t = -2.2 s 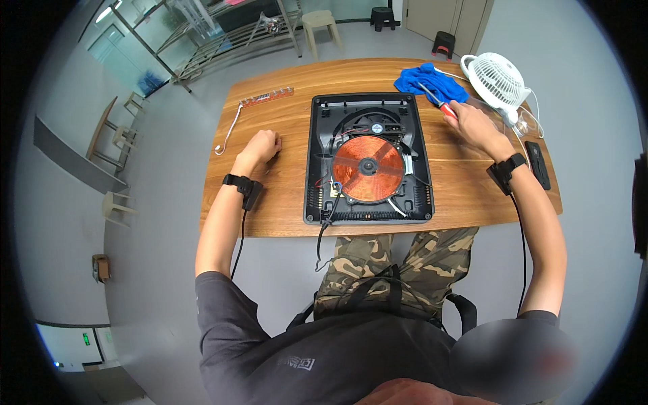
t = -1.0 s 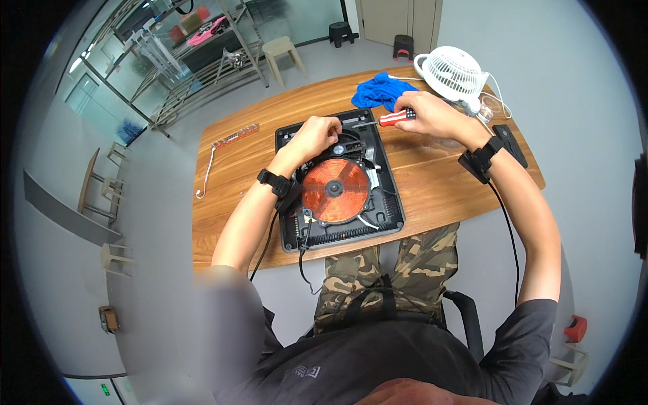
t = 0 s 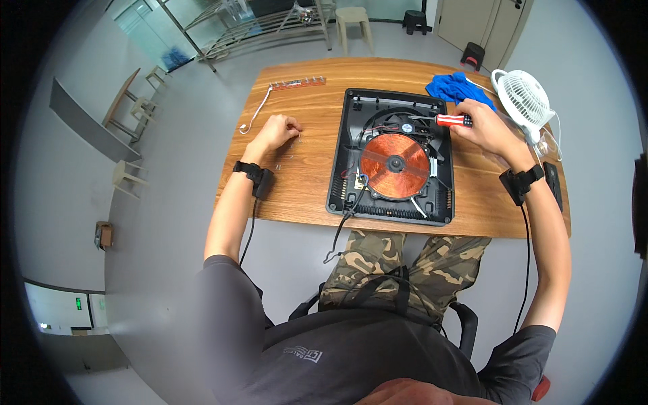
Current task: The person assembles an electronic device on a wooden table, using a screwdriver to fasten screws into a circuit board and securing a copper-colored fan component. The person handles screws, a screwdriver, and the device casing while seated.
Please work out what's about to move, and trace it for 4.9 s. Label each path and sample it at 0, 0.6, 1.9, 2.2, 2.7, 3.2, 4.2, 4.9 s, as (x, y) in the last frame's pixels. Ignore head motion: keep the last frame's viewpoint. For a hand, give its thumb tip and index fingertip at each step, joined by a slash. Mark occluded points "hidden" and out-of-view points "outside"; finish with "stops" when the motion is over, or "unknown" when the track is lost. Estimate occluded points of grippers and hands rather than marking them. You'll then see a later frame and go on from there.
red, white and black handled screwdriver: (443, 119) (445, 120) (472, 120) (464, 124) (463, 127) (464, 127) (447, 108) (446, 109)
left hand: (296, 133)/(297, 129) (285, 138)/(285, 134) (426, 129)/(423, 126) (424, 130)/(423, 126) (424, 132)/(425, 127) (428, 134)/(425, 128) (415, 124)/(422, 130) (423, 125)/(424, 130)
right hand: (456, 128)/(460, 117) (459, 130)/(462, 118) (485, 128)/(485, 117) (476, 131)/(475, 120) (475, 134)/(474, 121) (476, 135)/(474, 122) (451, 107)/(453, 92) (450, 107)/(451, 91)

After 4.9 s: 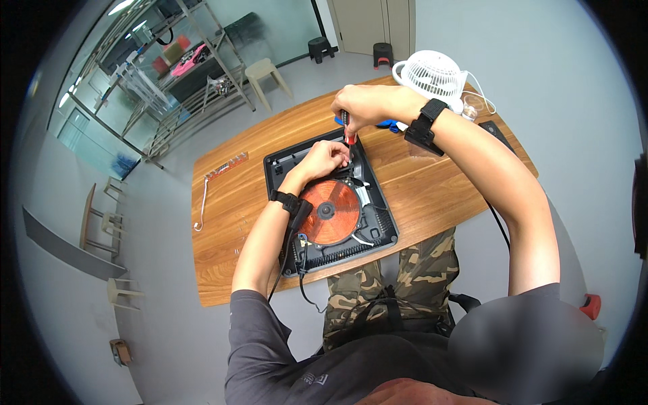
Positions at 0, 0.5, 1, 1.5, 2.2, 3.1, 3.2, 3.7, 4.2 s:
left hand: (343, 158)/(346, 162) (342, 158)/(348, 160) (343, 156)/(347, 156) (356, 143)/(347, 138) (353, 133)/(343, 119) (353, 138)/(348, 132) (355, 137)/(350, 134) (349, 136)/(346, 124) (351, 134)/(346, 122)
right hand: (353, 134)/(349, 117) (350, 133)/(347, 116) (348, 135)/(345, 117) (338, 129)/(344, 112) (329, 120)/(347, 109) (333, 120)/(346, 112) (332, 120)/(349, 115) (334, 127)/(341, 115) (334, 122)/(339, 109)

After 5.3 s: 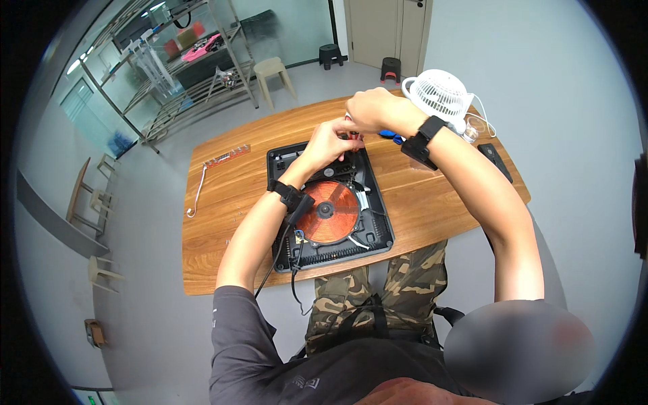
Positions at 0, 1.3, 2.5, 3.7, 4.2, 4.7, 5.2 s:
red, white and black handled screwdriver: (354, 139) (361, 143) (349, 143) (304, 152) stops
left hand: (361, 146)/(359, 139) (230, 218)/(228, 215) (254, 196)/(250, 192) (298, 177)/(298, 172) (302, 175)/(303, 168) stops
right hand: (340, 127)/(359, 120) (355, 130)/(371, 116) (340, 131)/(356, 117) (296, 140)/(314, 122) (289, 141)/(306, 123) (287, 142)/(307, 123) (289, 141)/(310, 119)

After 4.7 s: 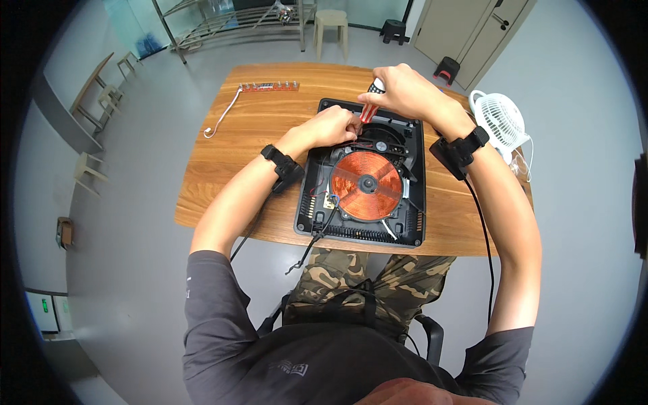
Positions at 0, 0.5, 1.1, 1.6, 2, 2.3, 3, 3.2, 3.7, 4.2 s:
left hand: (353, 137)/(355, 133) (354, 137)/(356, 134) (360, 136)/(357, 132) (363, 132)/(356, 125) (376, 120)/(371, 103) (371, 118)/(365, 108) (371, 117)/(363, 107) (373, 117)/(368, 106) stops
right hand: (360, 98)/(386, 88) (362, 98)/(390, 86) (361, 96)/(392, 95) (362, 93)/(377, 77) (356, 91)/(391, 84) (362, 94)/(374, 79) (352, 96)/(380, 86) (357, 93)/(386, 86) (357, 100)/(381, 90) (366, 99)/(390, 94)

